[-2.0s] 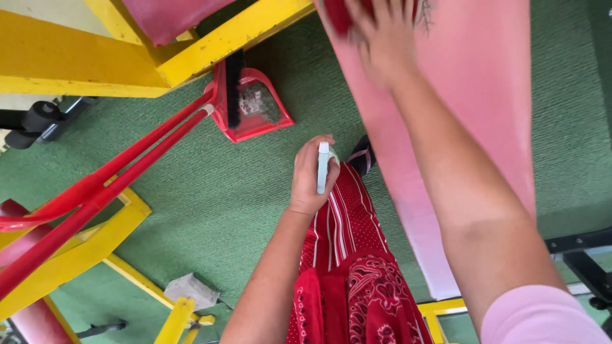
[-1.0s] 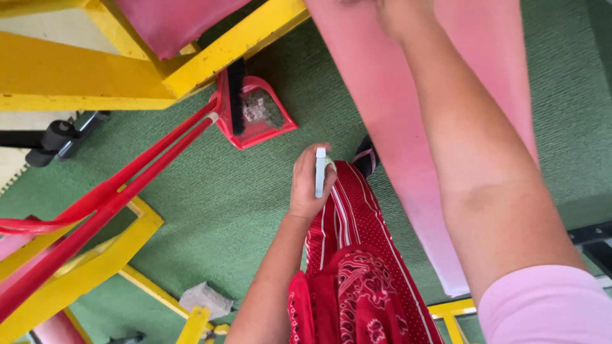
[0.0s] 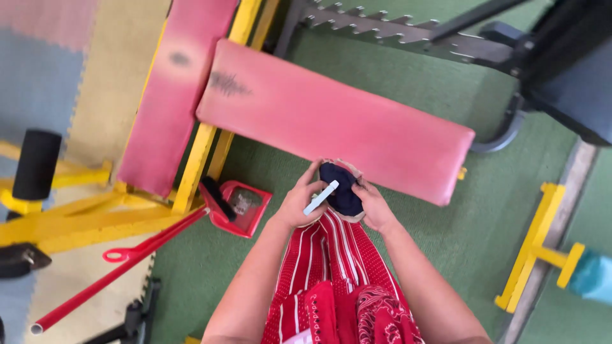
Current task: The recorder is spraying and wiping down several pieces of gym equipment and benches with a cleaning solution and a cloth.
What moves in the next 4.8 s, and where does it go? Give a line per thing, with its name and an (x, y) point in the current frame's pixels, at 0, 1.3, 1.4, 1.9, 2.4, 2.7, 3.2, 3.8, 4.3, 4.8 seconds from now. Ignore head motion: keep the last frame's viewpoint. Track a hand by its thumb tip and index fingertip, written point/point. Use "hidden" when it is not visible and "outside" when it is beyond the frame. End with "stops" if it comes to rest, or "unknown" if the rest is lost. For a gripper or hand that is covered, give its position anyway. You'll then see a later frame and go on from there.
pale green spray bottle: (318, 203) outside outside outside outside outside outside outside outside outside
round red and navy cleaning cloth: (341, 189) outside outside outside outside outside outside outside outside outside
left hand: (325, 205)/(329, 187) outside outside outside outside outside outside outside outside outside
right hand: (355, 186)/(348, 177) outside outside outside outside outside outside outside outside outside

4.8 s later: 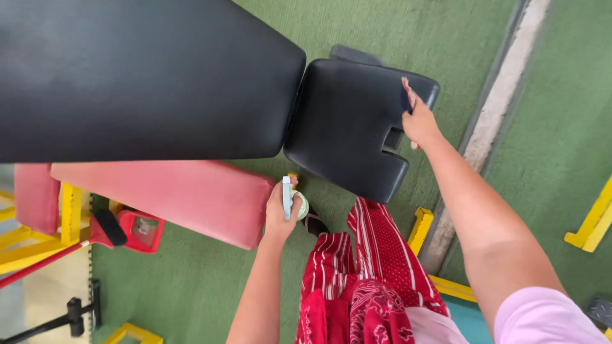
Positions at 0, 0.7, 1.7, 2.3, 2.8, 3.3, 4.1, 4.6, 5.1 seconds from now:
pale green spray bottle: (294, 202) (310, 184) (318, 187) (317, 198) (302, 203) (324, 174) (359, 129) (340, 153) (345, 175)
round red and navy cleaning cloth: (408, 105) (357, 90) (378, 75) (373, 169) (352, 159) (342, 113) (392, 51) (328, 79) (391, 147)
left hand: (297, 195)/(293, 180) (313, 179)/(308, 168) (319, 186)/(315, 175) (320, 193)/(321, 183) (305, 199)/(304, 189) (324, 171)/(322, 160) (361, 129)/(357, 117) (344, 149)/(337, 139) (353, 173)/(343, 154)
right hand: (406, 115)/(409, 94) (353, 118)/(337, 105) (359, 87)/(361, 63) (364, 196)/(354, 171) (330, 177)/(329, 155) (334, 133)/(319, 120) (372, 73)/(369, 47) (316, 108)/(305, 95) (389, 136)/(385, 143)

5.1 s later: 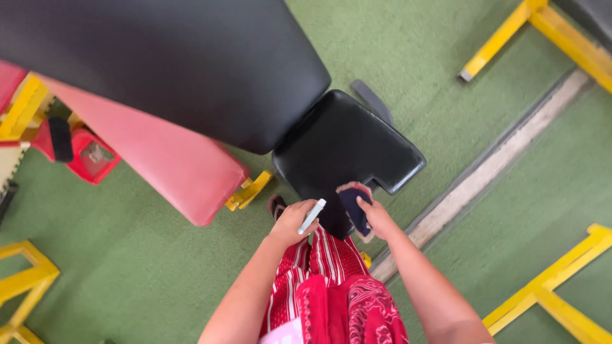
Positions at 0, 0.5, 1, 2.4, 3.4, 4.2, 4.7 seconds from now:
pale green spray bottle: (309, 219) (267, 205) (38, 138) (17, 122) (23, 126) (18, 124) (23, 134)
round red and navy cleaning cloth: (357, 207) (291, 174) outside outside outside (252, 86) outside
left hand: (317, 220)/(315, 201) (274, 202)/(271, 193) (21, 96)/outside (2, 80)/outside outside outside (17, 100)/(12, 85)
right hand: (359, 198)/(354, 201) (294, 173)/(288, 171) outside unknown

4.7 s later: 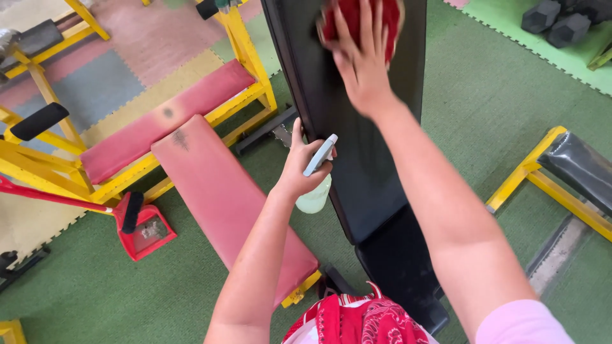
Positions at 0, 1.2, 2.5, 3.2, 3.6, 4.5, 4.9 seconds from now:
pale green spray bottle: (315, 185) (312, 243) (352, 268) (339, 251) (347, 241) (363, 223) (360, 221)
round red and navy cleaning cloth: (361, 26) (314, 80) (414, 228) (357, 164) (388, 214) (422, 158) (420, 157)
left hand: (325, 166)/(331, 158) (319, 239)/(323, 225) (355, 265)/(356, 253) (343, 248)/(343, 231) (353, 239)/(352, 225) (365, 213)/(364, 202) (365, 210)/(364, 199)
right hand: (338, 52)/(337, 14) (304, 111)/(288, 87) (420, 213)/(416, 216) (330, 185)/(339, 165) (390, 207)/(404, 202) (408, 161)/(423, 151) (421, 156)/(423, 145)

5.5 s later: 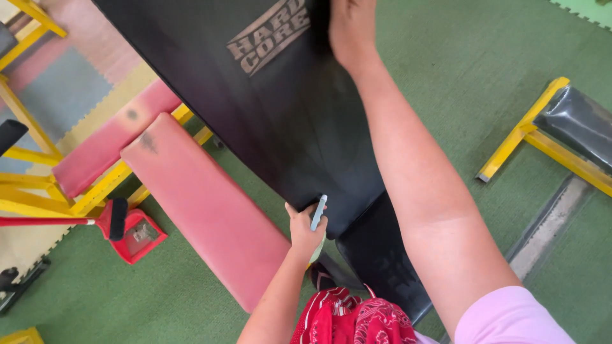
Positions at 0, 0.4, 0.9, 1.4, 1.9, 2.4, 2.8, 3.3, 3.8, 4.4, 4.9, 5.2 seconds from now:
pale green spray bottle: (317, 229) (322, 231) (326, 230) (332, 263) (393, 316) outside outside outside outside outside outside outside
round red and navy cleaning cloth: (385, 137) (382, 129) (367, 202) (367, 244) (443, 321) outside outside outside outside outside outside outside
left hand: (322, 218)/(322, 206) (327, 218)/(327, 206) (332, 219)/(332, 206) (338, 254)/(341, 238) (404, 323)/(414, 310) outside outside outside outside outside outside outside
right hand: outside (393, 114)/(384, 108) (378, 188)/(376, 191) (388, 232)/(372, 224) (464, 309)/(443, 291) outside outside outside outside outside outside outside

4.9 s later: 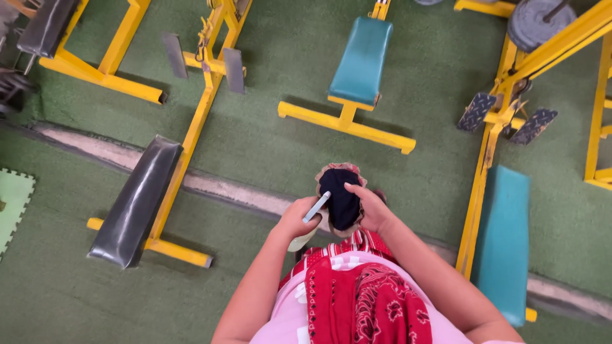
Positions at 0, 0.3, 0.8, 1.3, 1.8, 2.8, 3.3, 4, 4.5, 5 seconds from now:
pale green spray bottle: (309, 222) (357, 172) (392, 118) (366, 81) (362, 68) (392, 44) (393, 71) (387, 76) (389, 84) (388, 75)
round red and navy cleaning cloth: (340, 198) (387, 154) (421, 105) (425, 67) (427, 49) (427, 10) (371, 24) (363, 10) (360, 84) (376, 11)
left hand: (319, 216)/(322, 207) (364, 171)/(365, 162) (397, 119)/(394, 113) (374, 68)/(364, 76) (368, 62)/(360, 60) (390, 33)/(385, 46) (395, 69)/(385, 67) (385, 75)/(378, 73) (389, 82)/(378, 82) (388, 74)/(381, 71)
right hand: (348, 185)/(332, 189) (392, 142)/(379, 147) (431, 88)/(414, 95) (433, 52)/(419, 58) (436, 32)/(423, 40) outside/(414, 11) (367, 38)/(358, 32) (354, 23)/(347, 23) (367, 90)/(353, 94) (376, 24)/(368, 12)

